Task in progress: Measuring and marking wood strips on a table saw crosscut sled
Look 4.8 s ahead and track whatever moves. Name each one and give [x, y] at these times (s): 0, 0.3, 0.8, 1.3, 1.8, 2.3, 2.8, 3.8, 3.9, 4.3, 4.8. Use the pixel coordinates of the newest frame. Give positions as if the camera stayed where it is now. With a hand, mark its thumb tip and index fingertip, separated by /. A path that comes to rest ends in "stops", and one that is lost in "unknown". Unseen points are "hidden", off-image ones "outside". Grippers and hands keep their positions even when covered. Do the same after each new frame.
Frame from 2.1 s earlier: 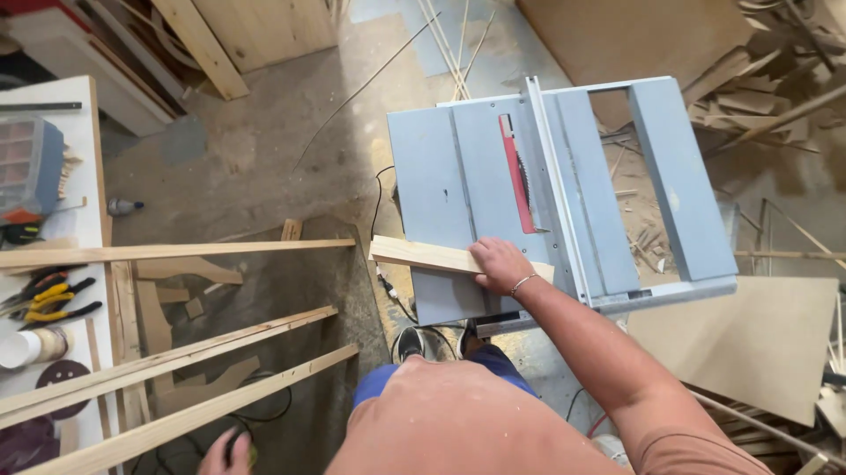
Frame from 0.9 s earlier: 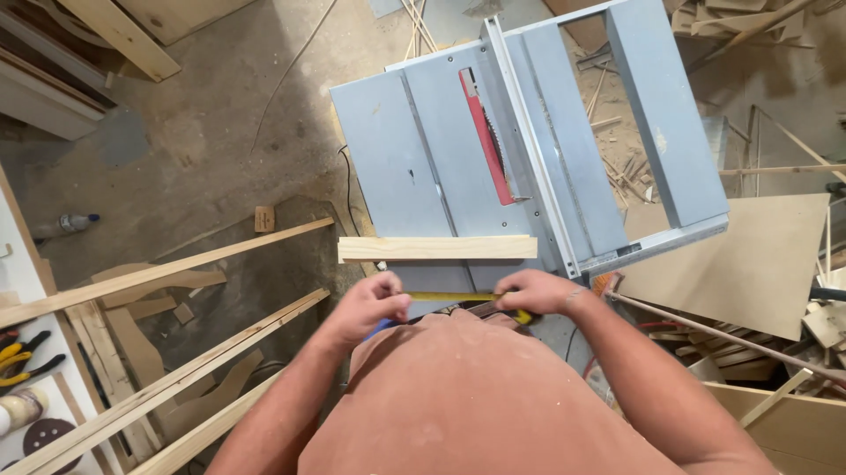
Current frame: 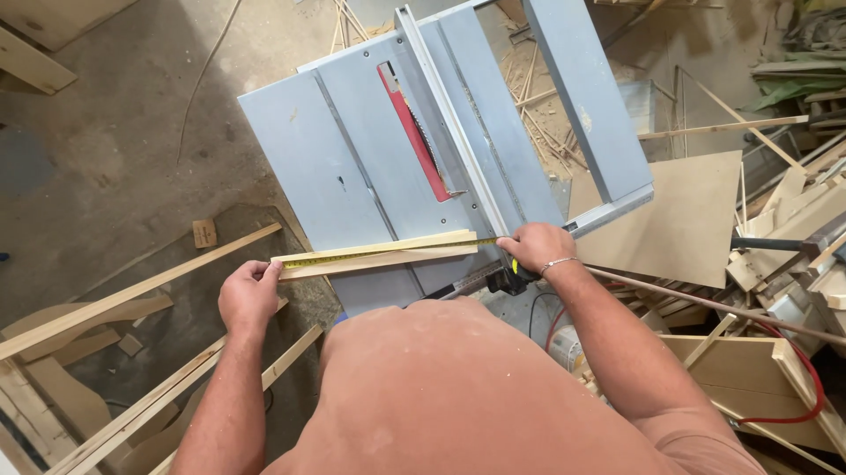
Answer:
black and yellow tape measure: [522, 267] [519, 269] [516, 270] [505, 271] [504, 268] [502, 264] stops
left hand: [279, 267]/[274, 269] [278, 266]/[273, 270] [297, 271]/[286, 255] [294, 269]/[289, 263] [289, 267]/[283, 263] [271, 268]/[274, 259] [277, 269]/[277, 263] [279, 268]/[276, 267] [279, 268]/[276, 267] [280, 271]/[276, 265] [287, 279]/[280, 264]
right hand: [499, 240]/[516, 252] [499, 242]/[508, 250] [501, 243]/[511, 247] [486, 244]/[495, 250] [486, 240]/[487, 245] [481, 239]/[483, 241] stops

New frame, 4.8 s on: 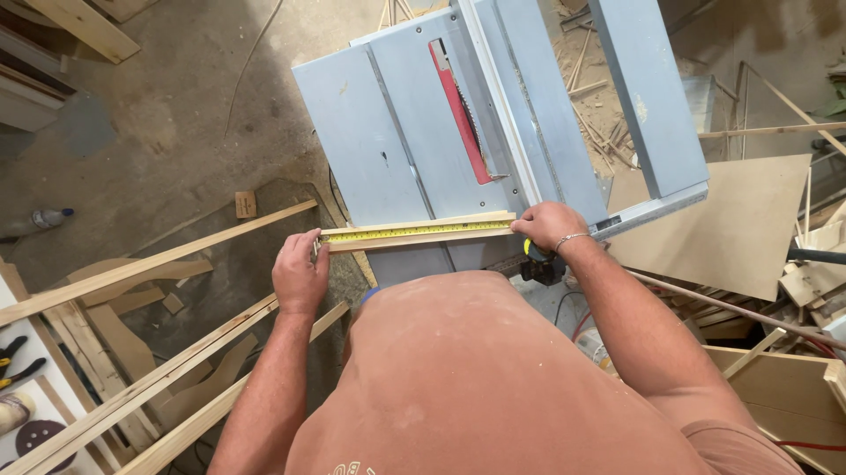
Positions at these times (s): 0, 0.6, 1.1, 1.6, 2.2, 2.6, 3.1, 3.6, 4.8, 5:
black and yellow tape measure: [537, 249] [536, 248] [535, 249] [535, 249] [535, 248] [535, 249] [535, 249] [517, 277] [425, 167] [425, 167]
long pine strip: [152, 376] [152, 376] [152, 376] [152, 376] [152, 376] [152, 376] [152, 376] [152, 376] [41, 443] [36, 448]
left hand: [325, 248]/[320, 233] [328, 250]/[318, 234] [327, 250]/[318, 234] [327, 250]/[318, 234] [326, 250]/[318, 234] [326, 250]/[318, 234] [326, 248]/[319, 234] [400, 266]/[398, 254] [86, 416]/[72, 439] [89, 421]/[80, 434]
right hand: [514, 227]/[520, 231] [512, 225]/[518, 229] [511, 226]/[518, 230] [511, 226]/[518, 232] [512, 226]/[519, 231] [512, 225]/[518, 231] [512, 227]/[520, 233] [471, 273]/[472, 264] [413, 251]/[408, 208] [427, 244]/[414, 205]

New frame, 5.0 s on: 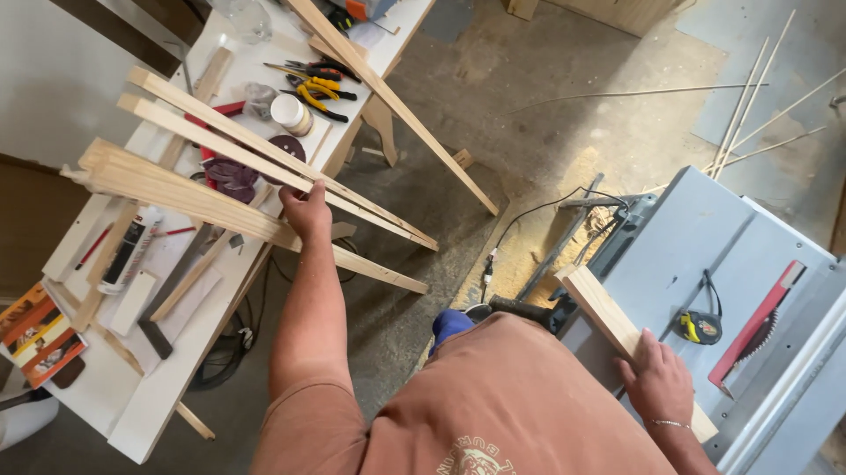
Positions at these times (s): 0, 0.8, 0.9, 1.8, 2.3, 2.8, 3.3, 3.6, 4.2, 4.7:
short pine board: [636, 351] [658, 347] [666, 344] [649, 362] [628, 333] [621, 327] [626, 334] [634, 341] stops
long pine strip: [288, 162] [517, 192] [545, 200] [555, 267] [531, 251] [531, 244] [554, 258] [564, 268] stops
left hand: [317, 183]/[300, 182] [532, 228]/[526, 225] [559, 238]/[552, 230] [574, 294]/[554, 298] [549, 267]/[532, 285] [551, 262]/[532, 281] [574, 283]/[551, 289] [589, 292]/[561, 297] [584, 292]/[558, 297] [581, 290]/[557, 296]
right hand: [619, 363]/[646, 331] [636, 356]/[671, 332] [647, 352]/[678, 329] [632, 368]/[654, 343] [678, 391]/[730, 379] [696, 407]/[703, 397] [686, 408]/[691, 401] [686, 408]/[692, 403] [681, 406]/[693, 405] [692, 407]/[685, 404]

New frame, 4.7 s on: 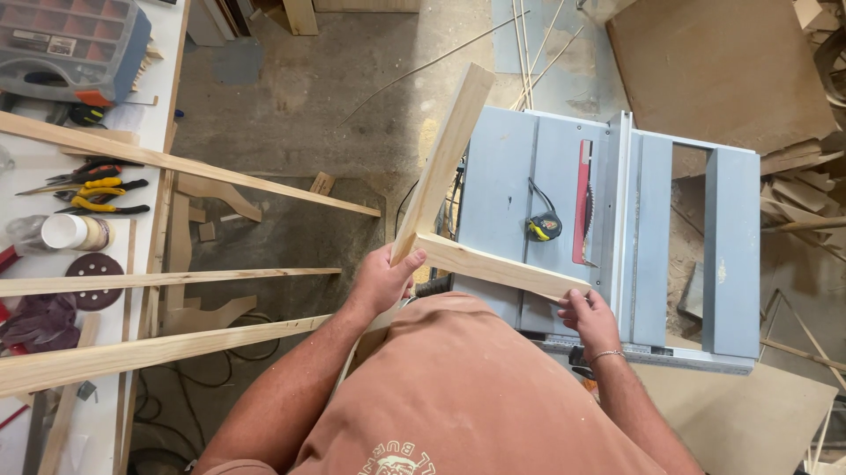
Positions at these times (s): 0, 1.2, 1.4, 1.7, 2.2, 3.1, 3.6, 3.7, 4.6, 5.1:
right hand: [574, 291]/[572, 292] [514, 307]/[533, 270] [522, 304]/[527, 274] [521, 304]/[525, 274] [522, 304]/[524, 274] [521, 306]/[525, 275] [523, 303]/[532, 270] [523, 303]/[531, 270] [527, 306]/[530, 278] [527, 306]/[530, 279]

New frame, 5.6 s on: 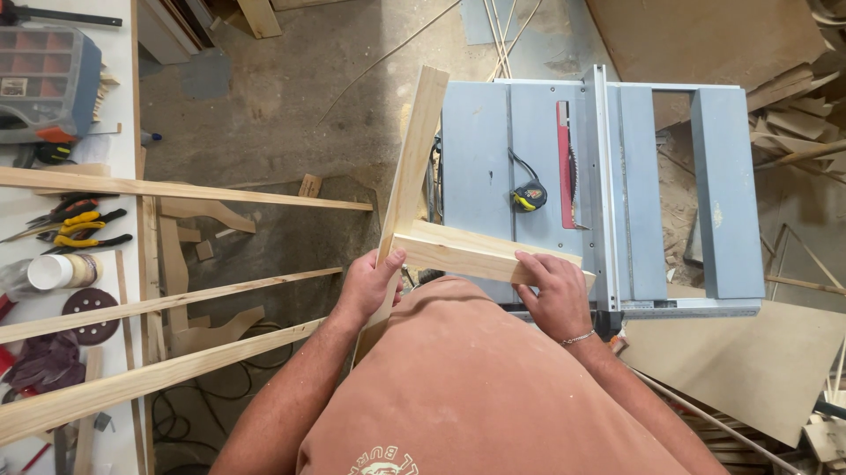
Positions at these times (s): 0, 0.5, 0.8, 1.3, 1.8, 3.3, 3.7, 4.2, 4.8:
black and yellow tape measure: [529, 197] [529, 197] [529, 197] [523, 199] [564, 260] [581, 319] [692, 287] [611, 289] [609, 281]
short pine board: [486, 263] [484, 263] [475, 262] [470, 256] [483, 254] [505, 286] [491, 260] [486, 245] [489, 240]
long pine strip: [395, 232] [392, 231] [387, 231] [366, 234] [337, 239] [371, 239] [374, 224] [381, 218] [387, 217]
left hand: [403, 251]/[399, 268] [400, 251]/[396, 268] [393, 253]/[390, 267] [371, 254]/[373, 270] [339, 260]/[358, 278] [368, 265]/[383, 284] [381, 246]/[386, 257] [387, 234]/[391, 253] [393, 232]/[397, 251]
right hand: [518, 284]/[516, 255] [516, 283]/[516, 254] [513, 270]/[517, 233] [527, 216]/[516, 189] [552, 250]/[535, 247] [531, 305]/[534, 308] [657, 265]/[659, 282] [604, 257]/[598, 268] [605, 245]/[597, 254]

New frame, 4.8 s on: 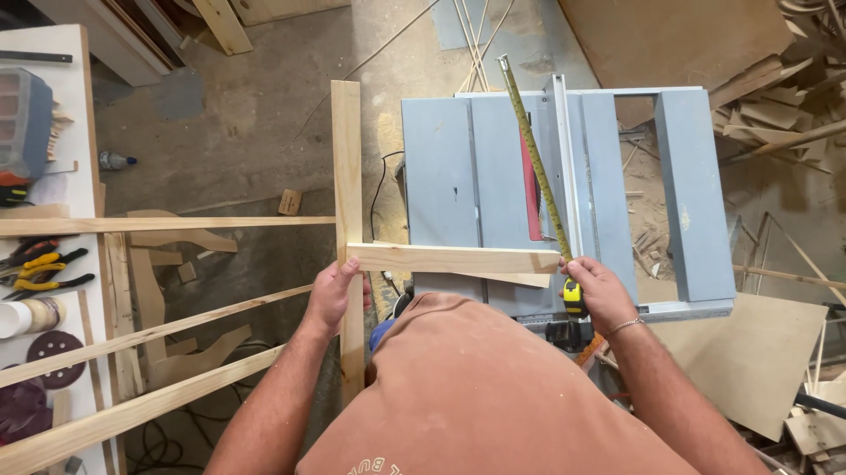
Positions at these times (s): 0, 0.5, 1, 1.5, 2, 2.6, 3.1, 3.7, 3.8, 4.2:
black and yellow tape measure: [574, 297] [581, 287] [577, 280] [588, 273] [586, 272] [586, 270] [584, 272] [578, 272] stops
short pine board: [453, 260] [447, 255] [448, 260] [449, 265] [441, 266] [437, 265] stops
long pine strip: [349, 243] [340, 242] [343, 246] [345, 246] [340, 243] [336, 246] [334, 248] stops
left hand: [355, 258]/[361, 276] [346, 258]/[354, 277] [347, 261]/[355, 280] [351, 265]/[358, 280] [345, 266]/[356, 282] [338, 266]/[354, 284] stops
right hand: [569, 260]/[562, 269] [570, 257]/[566, 263] [557, 256]/[556, 264] [560, 252]/[562, 255] [558, 253]/[562, 255] [555, 253]/[552, 252] [549, 253]/[547, 252] stops

